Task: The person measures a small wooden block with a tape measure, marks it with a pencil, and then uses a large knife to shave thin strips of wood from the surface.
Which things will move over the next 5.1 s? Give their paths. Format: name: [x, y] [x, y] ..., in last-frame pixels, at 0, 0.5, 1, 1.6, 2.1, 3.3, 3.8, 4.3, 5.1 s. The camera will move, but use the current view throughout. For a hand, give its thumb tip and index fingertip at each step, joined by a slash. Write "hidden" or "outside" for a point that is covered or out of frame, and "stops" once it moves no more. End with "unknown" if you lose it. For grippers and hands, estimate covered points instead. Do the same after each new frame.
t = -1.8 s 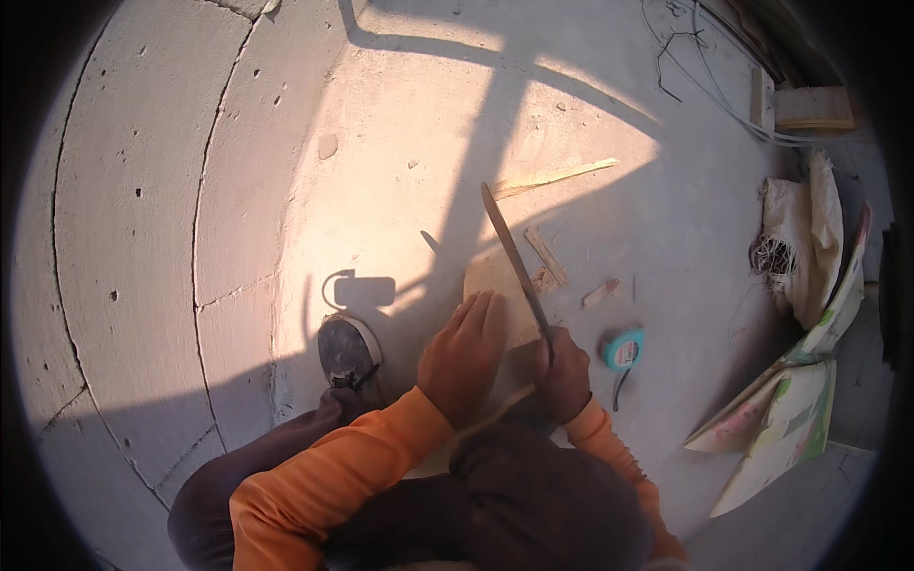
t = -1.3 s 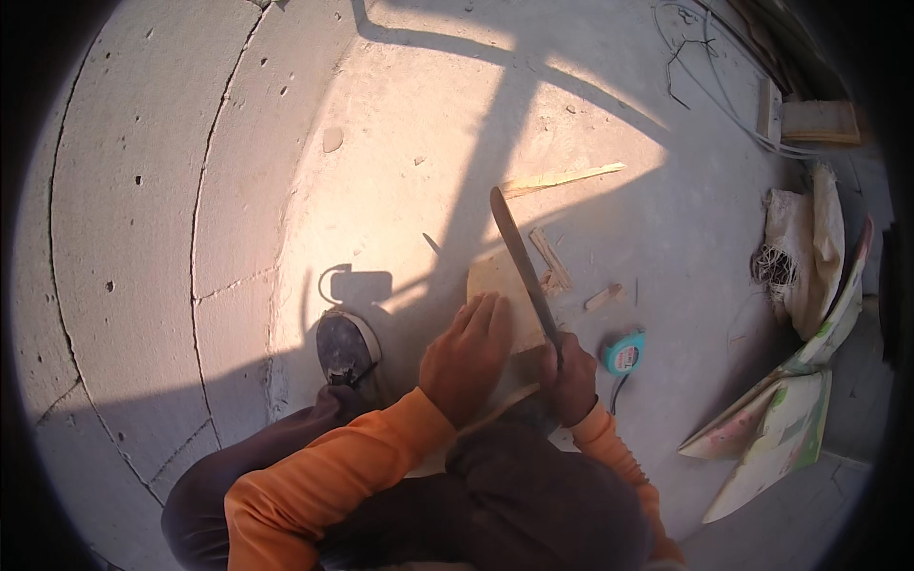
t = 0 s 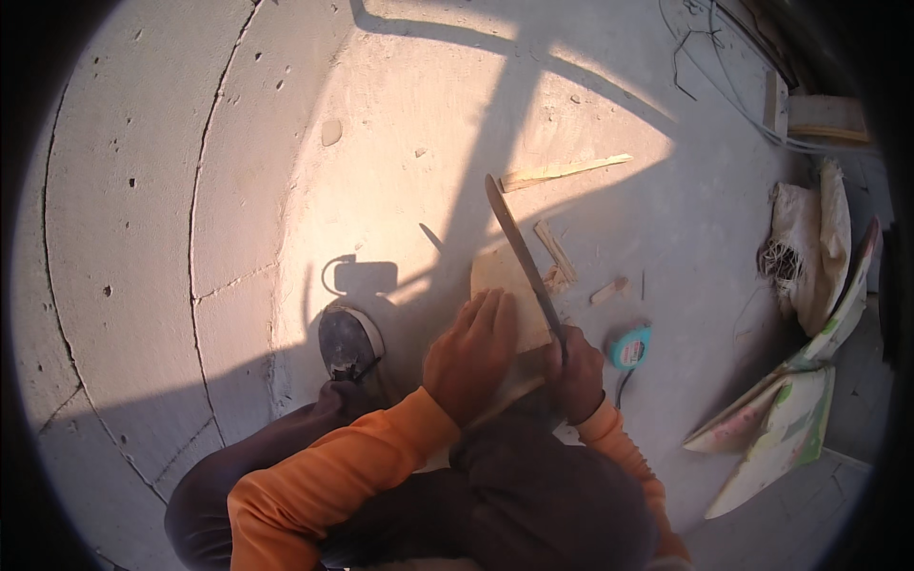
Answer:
large machete knife: [531, 270] [572, 274] [519, 259] [525, 263] [528, 264] [606, 290] [526, 264] [577, 288] [524, 257]
small wooden block: [511, 293] [503, 286] [497, 278] [509, 287] [504, 288] [504, 287] [509, 288] [502, 288] [509, 288]
left hand: [491, 330]/[505, 291] [485, 321]/[499, 283] [488, 293]/[490, 271] [485, 320]/[504, 285] [481, 328]/[501, 289] [481, 328]/[499, 288] [496, 325]/[501, 289] [480, 330]/[500, 292] [493, 324]/[504, 286]

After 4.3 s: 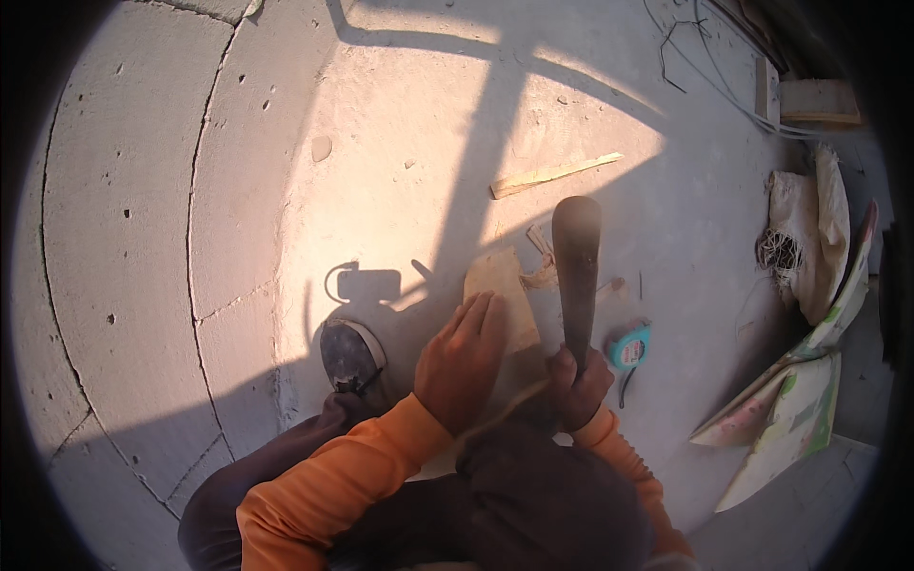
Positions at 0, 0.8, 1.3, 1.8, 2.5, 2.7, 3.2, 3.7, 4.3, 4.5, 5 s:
large machete knife: [577, 293] [523, 263] [512, 248] [509, 233] [516, 241] [518, 239] [521, 253] [516, 246] [528, 255] [556, 260] [535, 262]
small wooden block: [501, 297] [508, 296] [491, 286] [470, 231] [474, 233] [475, 231] [485, 251] [488, 254] [496, 277] [502, 297] [504, 290]
left hand: [481, 339]/[499, 300] [493, 333]/[503, 295] [474, 316]/[489, 286] [470, 258]/[457, 238] [469, 259]/[460, 233] [469, 257]/[460, 229] [473, 275]/[474, 257] [475, 277]/[480, 255] [479, 297]/[482, 272] [485, 327]/[492, 303] [479, 315]/[494, 281]
right hand: [551, 349]/[559, 348] [539, 330]/[546, 331] [530, 316]/[542, 320] [527, 319]/[540, 296] [534, 316]/[542, 304] [536, 316]/[544, 304] [541, 329]/[552, 312] [529, 329]/[543, 316] [539, 337]/[549, 323] [543, 350]/[559, 334] [539, 331]/[548, 322]

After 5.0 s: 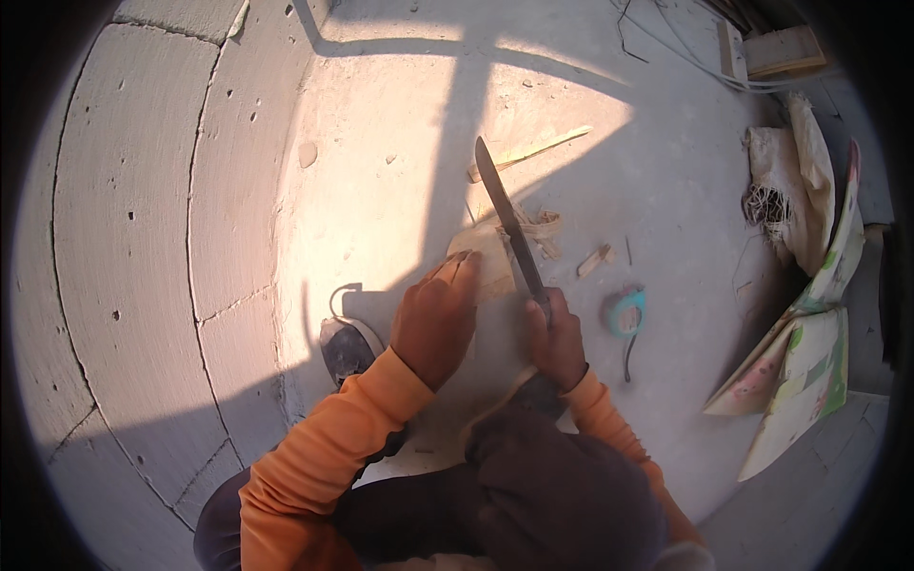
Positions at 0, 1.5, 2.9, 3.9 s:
large machete knife: [517, 240] [515, 169] [543, 140] [513, 145]
small wooden block: [484, 263] [477, 133] stops
left hand: [463, 290]/[473, 255] [451, 143]/[443, 125] [448, 156]/[443, 139] [452, 148]/[447, 131]
right hand: [528, 306]/[537, 297] [520, 231]/[530, 228] [526, 231]/[534, 224] [517, 218]/[529, 216]

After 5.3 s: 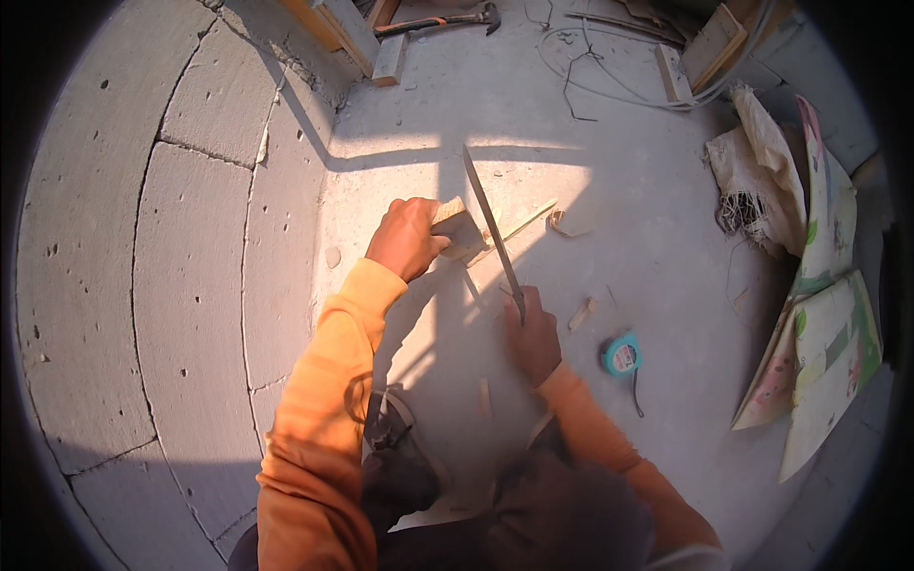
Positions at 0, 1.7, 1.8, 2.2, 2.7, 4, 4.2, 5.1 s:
large machete knife: [498, 241] [540, 259] [538, 259] [538, 258] [508, 247] [509, 235] [505, 244] [504, 252]
small wooden block: [457, 231] [488, 282] [485, 282] [483, 280] [488, 286] [482, 271] stops
left hand: [441, 240]/[433, 227] [487, 321]/[490, 291] [482, 319]/[486, 290] [475, 312]/[486, 285] [474, 318]/[488, 289] [462, 295]/[478, 266] stops
right hand: [506, 302]/[516, 296] [549, 309]/[551, 310] [548, 309]/[551, 308] [547, 310]/[553, 310] [521, 299]/[530, 298] [514, 295]/[523, 297] [516, 294]/[525, 296] [514, 302]/[522, 300]

